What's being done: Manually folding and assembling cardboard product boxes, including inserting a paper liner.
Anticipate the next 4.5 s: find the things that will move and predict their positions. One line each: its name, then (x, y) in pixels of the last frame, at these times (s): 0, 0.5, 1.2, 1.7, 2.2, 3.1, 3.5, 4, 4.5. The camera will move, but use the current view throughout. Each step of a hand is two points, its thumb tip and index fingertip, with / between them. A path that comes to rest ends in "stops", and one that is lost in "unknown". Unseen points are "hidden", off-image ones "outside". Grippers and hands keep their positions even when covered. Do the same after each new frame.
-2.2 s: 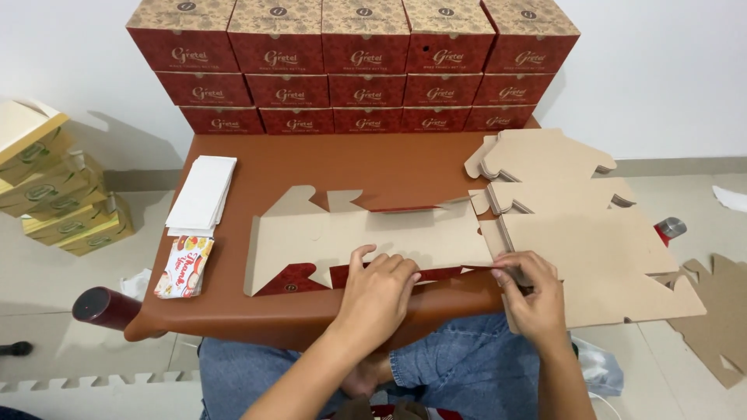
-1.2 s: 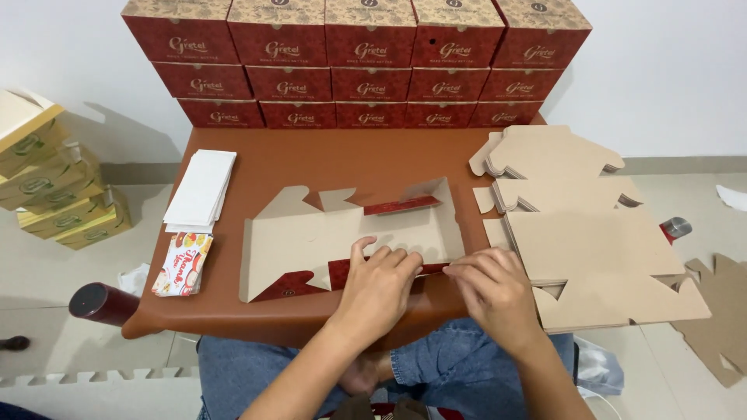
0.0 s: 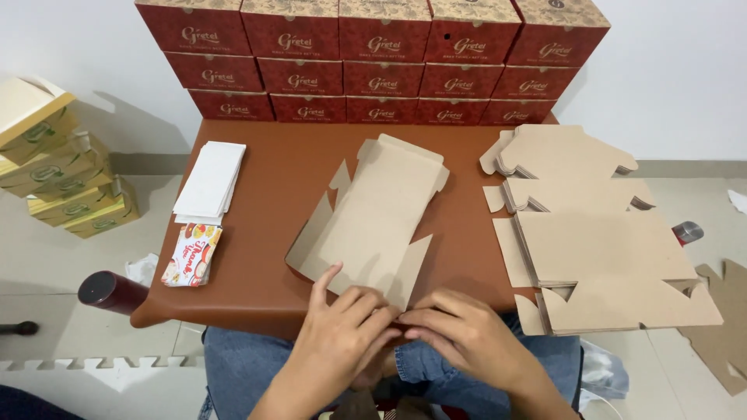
red and tan cardboard box: (371, 228) (357, 232) (377, 227) (379, 227) (373, 227) (385, 222) stops
left hand: (395, 330)/(393, 316) (349, 331)/(350, 327) (348, 300)/(348, 276) (344, 293)/(344, 282) (349, 296)/(350, 282) (378, 323)/(388, 287) (348, 276)/(354, 265) (360, 268)/(363, 259) (355, 269)/(364, 258)
right hand: (410, 334)/(402, 320) (379, 281)/(384, 280) (387, 279)/(374, 274) (437, 266)/(427, 260) (402, 274)/(390, 267) (399, 307)/(400, 265) (413, 291)/(400, 272) (403, 293)/(392, 276) (388, 293)/(380, 272)

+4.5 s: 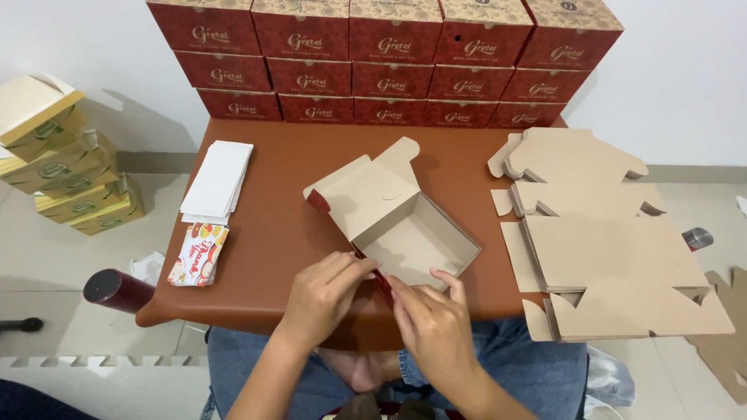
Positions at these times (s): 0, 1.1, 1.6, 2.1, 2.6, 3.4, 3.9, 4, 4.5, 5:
red and tan cardboard box: (393, 225) (409, 207) stops
white paper liner: (216, 178) (216, 178) (216, 178) (204, 171) (288, 284) (382, 328) (416, 205) (412, 213) (406, 218) (378, 220)
left hand: (364, 273)/(373, 262) (272, 249)/(265, 223) (204, 248)/(196, 223) (211, 246)/(200, 220) (253, 263)/(258, 218) (351, 335)/(364, 315) (379, 201)/(385, 199) (371, 199)/(380, 202) (380, 203)/(385, 199) (232, 265)/(178, 236)
right hand: (397, 299)/(389, 277) (334, 275)/(317, 256) (220, 209)/(216, 204) (220, 174)/(222, 174) (335, 346)/(334, 349) (392, 366)/(396, 286) (449, 215)/(437, 204) (437, 208)/(432, 209) (426, 208)/(428, 210) (394, 200)/(409, 207)

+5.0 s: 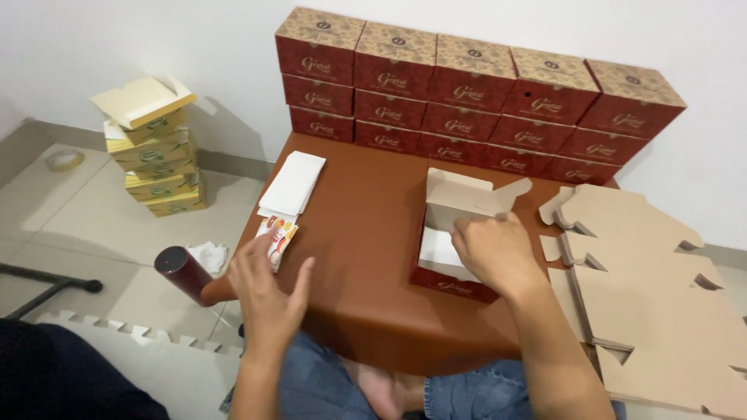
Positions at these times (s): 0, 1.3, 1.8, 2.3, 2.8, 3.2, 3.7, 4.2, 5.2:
red and tan cardboard box: (461, 239) (461, 239) (461, 239) (461, 239) (461, 239) (461, 239) (478, 238) (491, 239) (488, 253)
white paper liner: (441, 247) (464, 248) stops
colorful thank-you card: (277, 238) (272, 236) (271, 239) (444, 275) (491, 252) (467, 270) (474, 270) stops
left hand: (309, 264)/(274, 230) (283, 267)/(235, 238) (282, 267)/(242, 238) (369, 255)/(399, 253) (446, 240)/(450, 229) (433, 248)/(435, 246) (449, 192)/(451, 172) (433, 205)/(434, 172) (437, 251)/(429, 209)
right hand: (458, 232)/(470, 241) (274, 258)/(275, 249) (282, 247)/(278, 234) (460, 279)/(452, 273) (500, 246)/(487, 239) (471, 260)/(467, 261) (529, 189)/(530, 169) (546, 230)/(551, 204) (525, 272)/(531, 238)

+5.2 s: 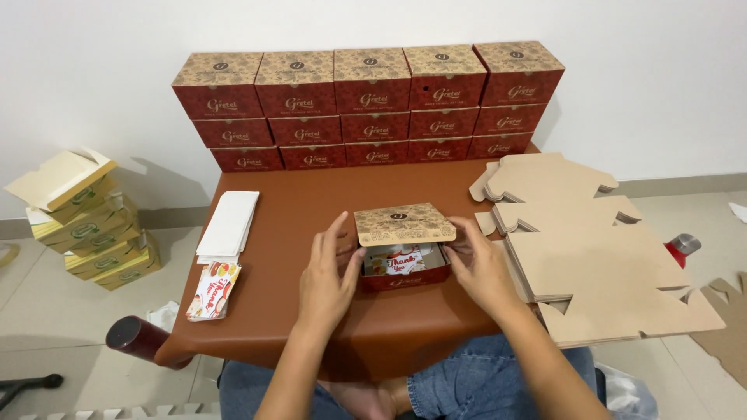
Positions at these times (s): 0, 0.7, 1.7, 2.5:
red and tan cardboard box: (403, 243) (400, 240) (395, 236) (201, 62)
left hand: (362, 252)/(346, 215) (364, 271)/(364, 253) (364, 275)/(361, 253) (189, 103)/(166, 63)
right hand: (449, 250)/(445, 218) (451, 258)/(443, 248) (449, 273)/(441, 257) (284, 106)/(269, 78)

